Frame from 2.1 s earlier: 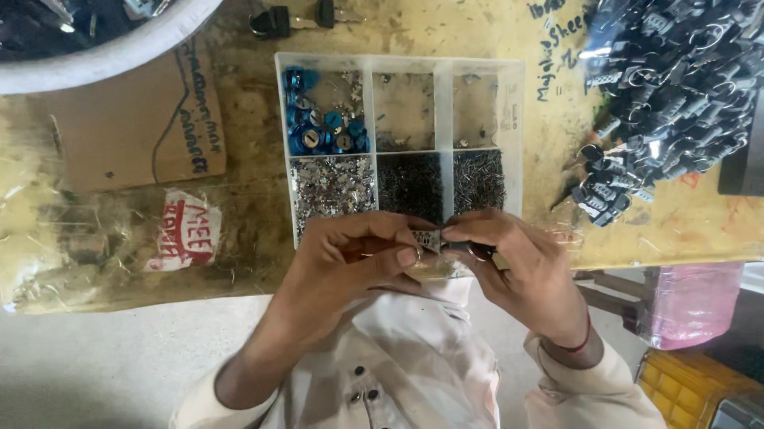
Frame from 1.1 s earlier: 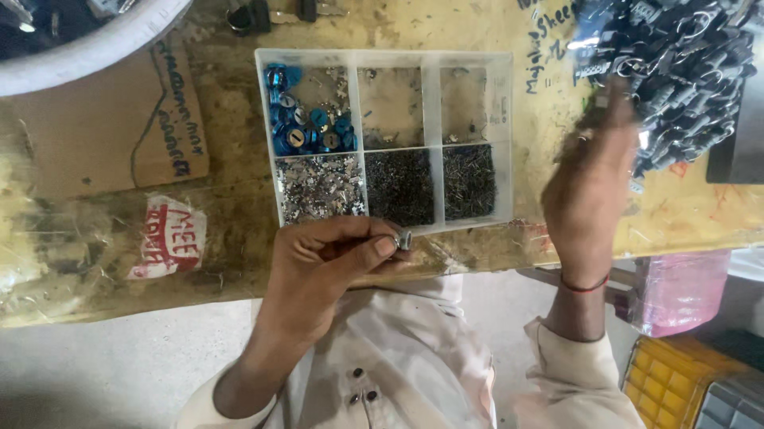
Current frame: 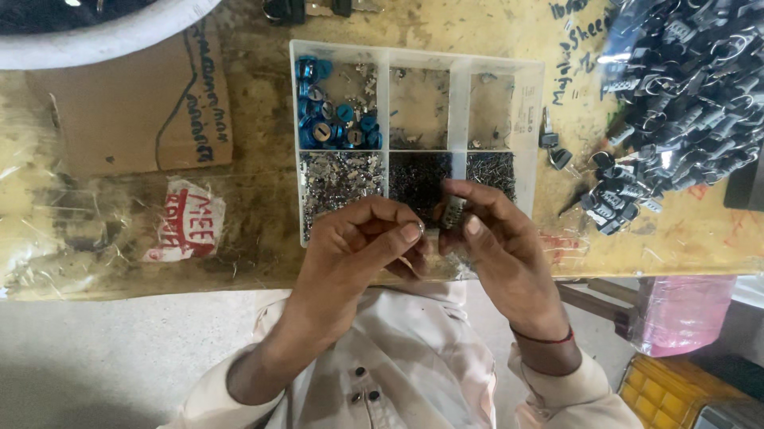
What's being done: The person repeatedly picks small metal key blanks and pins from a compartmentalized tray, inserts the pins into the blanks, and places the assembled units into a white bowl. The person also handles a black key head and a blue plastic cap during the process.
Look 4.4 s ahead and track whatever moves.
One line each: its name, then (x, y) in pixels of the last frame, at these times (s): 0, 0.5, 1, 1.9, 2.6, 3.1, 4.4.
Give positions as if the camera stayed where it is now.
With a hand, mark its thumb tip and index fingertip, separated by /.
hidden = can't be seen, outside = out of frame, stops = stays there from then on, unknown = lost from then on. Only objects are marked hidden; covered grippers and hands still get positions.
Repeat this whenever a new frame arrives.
grey metal lock cylinder: (452, 212) (453, 239) (438, 245) hidden hidden (441, 241) hidden
blue lock cap: hidden hidden hidden hidden (422, 124) (450, 240) (440, 237)
small metal lock shutter: (420, 228) (437, 238) hidden hidden hidden hidden hidden
left hand: (408, 231)/(417, 227) (427, 246)/(433, 239) (429, 250)/(426, 247) (378, 202)/(375, 185) (410, 250)/(408, 233) (432, 268)/(427, 261) (427, 234)/(435, 213)
right hand: (471, 222)/(452, 190) (455, 240)/(451, 221) (456, 244)/(445, 230) (420, 164)/(408, 143) (429, 123)/(431, 107) (464, 237)/(459, 222) (546, 138)/(559, 132)

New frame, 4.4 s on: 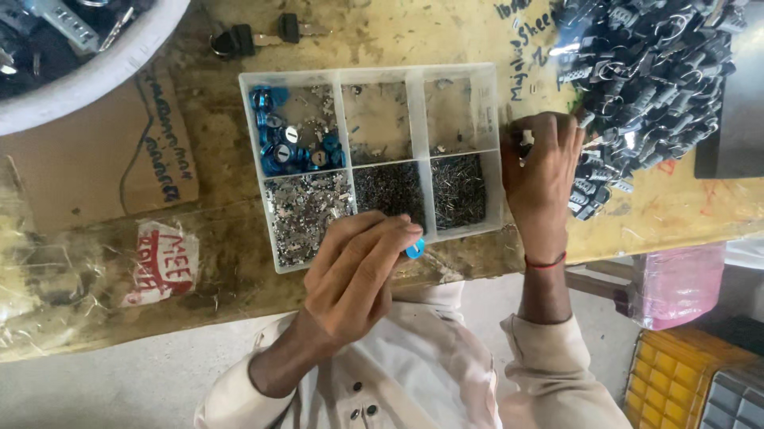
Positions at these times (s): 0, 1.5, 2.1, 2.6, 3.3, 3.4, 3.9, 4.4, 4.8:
small metal lock shutter: hidden hidden hidden hidden hidden (385, 252) (418, 258) (417, 262) (402, 247)
left hand: (403, 245)/(405, 225) (376, 272)/(345, 204) (317, 234)/(306, 218) (325, 230)/(318, 227) (355, 254)/(352, 242) (376, 259)/(379, 244) (401, 263)/(409, 243) (402, 266)/(409, 241) (393, 255)/(399, 243)
right hand: (515, 135)/(527, 127) (487, 415)/(442, 382) (436, 212)/(425, 186) (392, 219)/(395, 205) (417, 219)/(418, 213) (430, 231)/(423, 231) (428, 259)/(425, 252) (427, 264)/(427, 252) (436, 214)/(441, 202)

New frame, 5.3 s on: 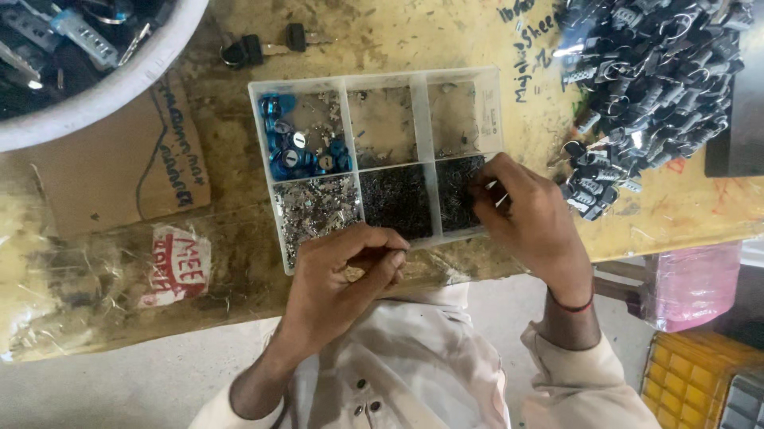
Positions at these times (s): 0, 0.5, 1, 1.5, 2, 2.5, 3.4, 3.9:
black-headed keys on a ring: hidden hidden hidden hidden (549, 164) (539, 159) (458, 254) (459, 262)
small metal lock shutter: (406, 249) (404, 240) (409, 249) (405, 267) (405, 259) (415, 255) (422, 260) hidden
left hand: (397, 259)/(402, 246) (394, 242)/(404, 232) (395, 253)/(398, 240) (397, 278)/(402, 268) (396, 264)/(401, 261) (406, 260)/(412, 257) (415, 266)/(424, 255) (412, 270)/(424, 252)
right hand: (484, 198)/(486, 181) (415, 249)/(422, 235) (421, 247)/(432, 237) (420, 270)/(418, 255) (568, 165)/(570, 141) (535, 157)/(552, 137) (435, 268)/(452, 240) (438, 266)/(449, 247)

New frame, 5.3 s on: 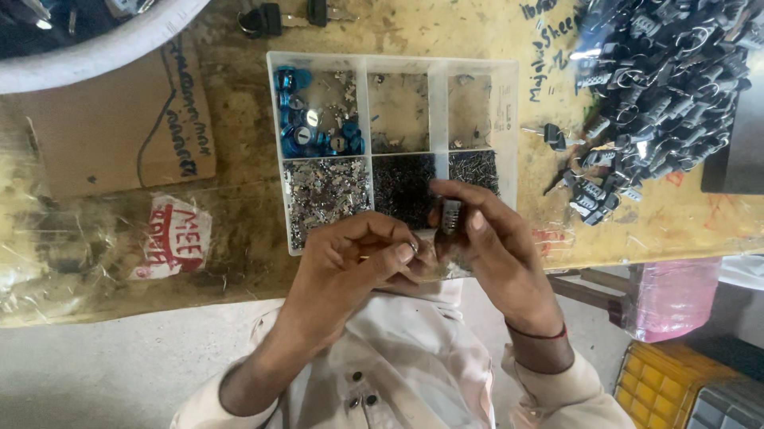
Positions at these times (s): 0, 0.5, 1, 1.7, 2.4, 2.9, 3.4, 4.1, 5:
black-headed keys on a ring: (552, 136) (552, 136) (552, 136) (552, 136) (552, 136) (552, 136) (552, 136) (543, 179) hidden
grey metal lock cylinder: (450, 216) (431, 256) (420, 258) (419, 245) (418, 232) (419, 245) hidden hidden hidden
blue lock cap: hidden hidden hidden (349, 130) (433, 231) (425, 243) (422, 221) (423, 216) hidden
left hand: (402, 249)/(412, 242) (411, 261)/(415, 255) (410, 256)/(407, 252) (384, 241)/(382, 221) (405, 278)/(419, 241) (428, 254)/(421, 248) (408, 216)/(427, 193) (391, 230)/(418, 196) (406, 263)/(429, 231)
right hand: (468, 218)/(441, 194) (448, 255)/(438, 239) (431, 264)/(428, 248) (377, 151)/(364, 135) (447, 232)/(435, 213) (426, 243)/(431, 199) (531, 142)/(525, 132) (556, 177)/(545, 177) (439, 243)/(414, 199)

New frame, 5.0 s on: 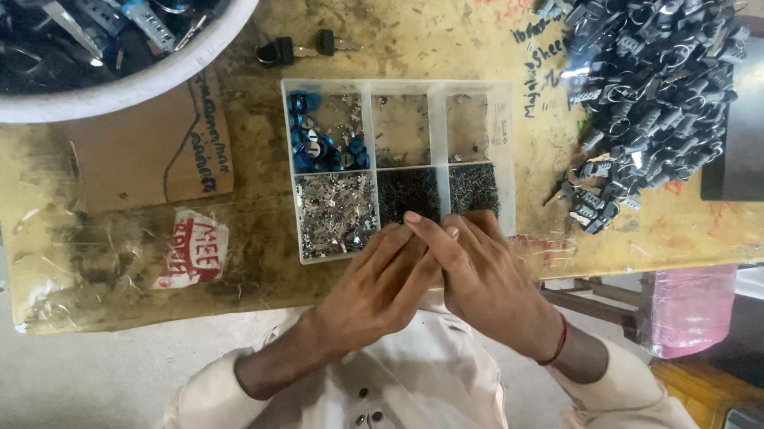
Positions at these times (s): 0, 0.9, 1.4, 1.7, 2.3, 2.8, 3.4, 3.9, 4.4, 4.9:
small metal lock shutter: hidden hidden hidden hidden (381, 236) (436, 241) (432, 242) (436, 249) (418, 256) (422, 256)
left hand: (412, 273)/(433, 240) (322, 249)/(317, 229) (334, 230)/(330, 219) (343, 225)/(337, 218) (369, 245)/(372, 231) (423, 246)/(428, 228) (420, 249)/(424, 226) (429, 263)/(427, 244) (407, 264)/(415, 250) (414, 264)/(416, 253)
right hand: (443, 253)/(417, 209) (449, 197)/(440, 182) (418, 229)/(406, 208) (407, 229)/(399, 210) (419, 224)/(418, 210) (450, 236)/(437, 237) (446, 238)/(434, 238) (442, 253)/(458, 230) (479, 224)/(482, 210) (480, 227)/(482, 203)

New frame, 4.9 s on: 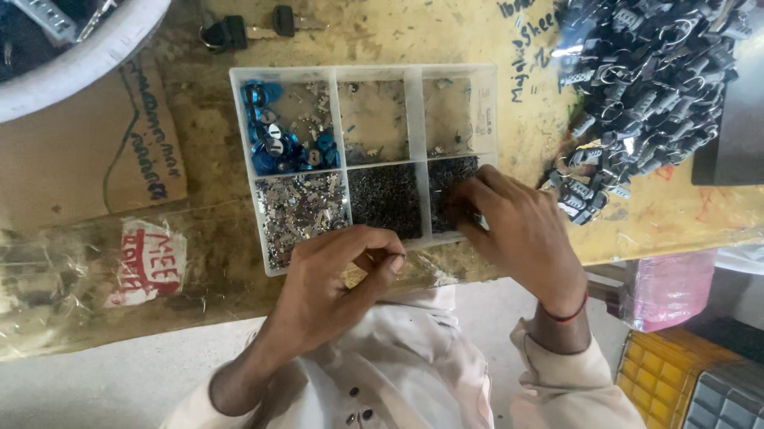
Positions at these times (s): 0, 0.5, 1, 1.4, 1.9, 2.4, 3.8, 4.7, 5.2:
small metal lock shutter: (402, 255) (401, 253) (414, 258) (426, 262) (420, 265) (409, 281) (397, 271) (398, 273) (409, 272)
left hand: (394, 264)/(396, 251) (389, 264)/(394, 251) (404, 265)/(409, 252) (412, 263)/(421, 252) (410, 269)/(417, 256) (399, 285)/(405, 279) (388, 275)/(393, 272) (388, 277)/(395, 276) (398, 276)/(406, 271)
right hand: (464, 220)/(466, 196) (485, 203)/(491, 193) (489, 217)/(499, 203) (433, 270)/(445, 251) (428, 272)/(439, 261) (471, 206)/(465, 210) (518, 171)/(504, 175) (733, 246)/(709, 249) (521, 237)/(516, 223)

